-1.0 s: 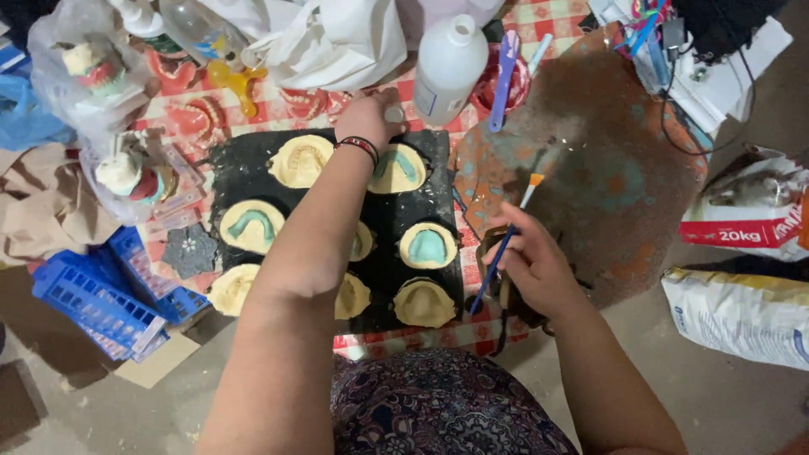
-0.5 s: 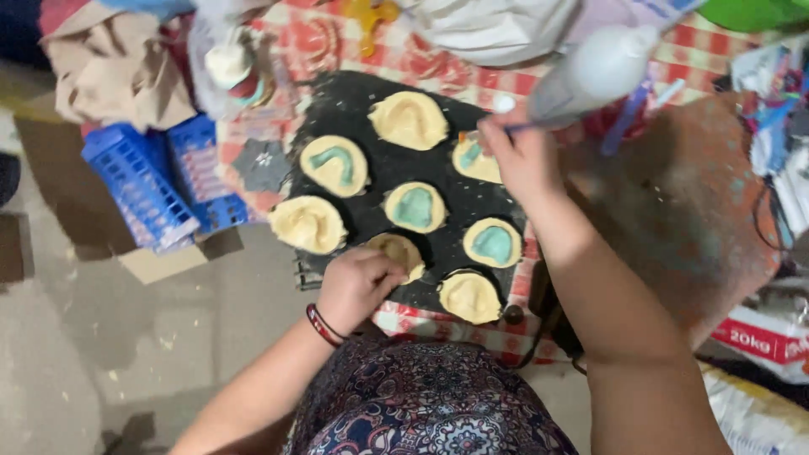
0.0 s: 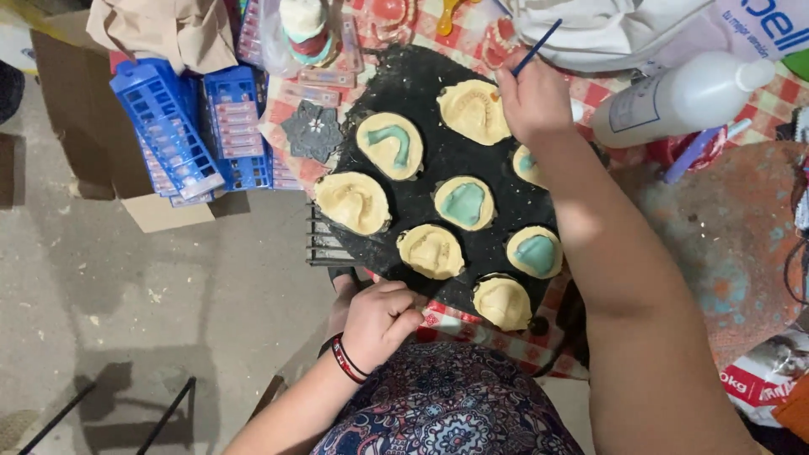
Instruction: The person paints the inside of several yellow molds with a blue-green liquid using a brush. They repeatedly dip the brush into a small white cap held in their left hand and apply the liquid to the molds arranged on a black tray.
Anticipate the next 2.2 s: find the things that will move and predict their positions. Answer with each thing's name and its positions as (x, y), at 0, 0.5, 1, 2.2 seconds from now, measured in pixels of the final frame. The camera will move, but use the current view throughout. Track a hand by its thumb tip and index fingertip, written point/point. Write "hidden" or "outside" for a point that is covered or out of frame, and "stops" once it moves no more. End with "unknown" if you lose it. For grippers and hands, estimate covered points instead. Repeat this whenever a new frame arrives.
blue-handled paintbrush: (525, 61) (603, 107) hidden (595, 212)
left hand: (425, 309)/(419, 314) (429, 307)/(430, 286) (445, 333)/(450, 312) (262, 372)/(251, 344)
right hand: (502, 67)/(506, 73) (569, 97)/(555, 98) (628, 183)/(637, 176) (457, 248)/(455, 236)

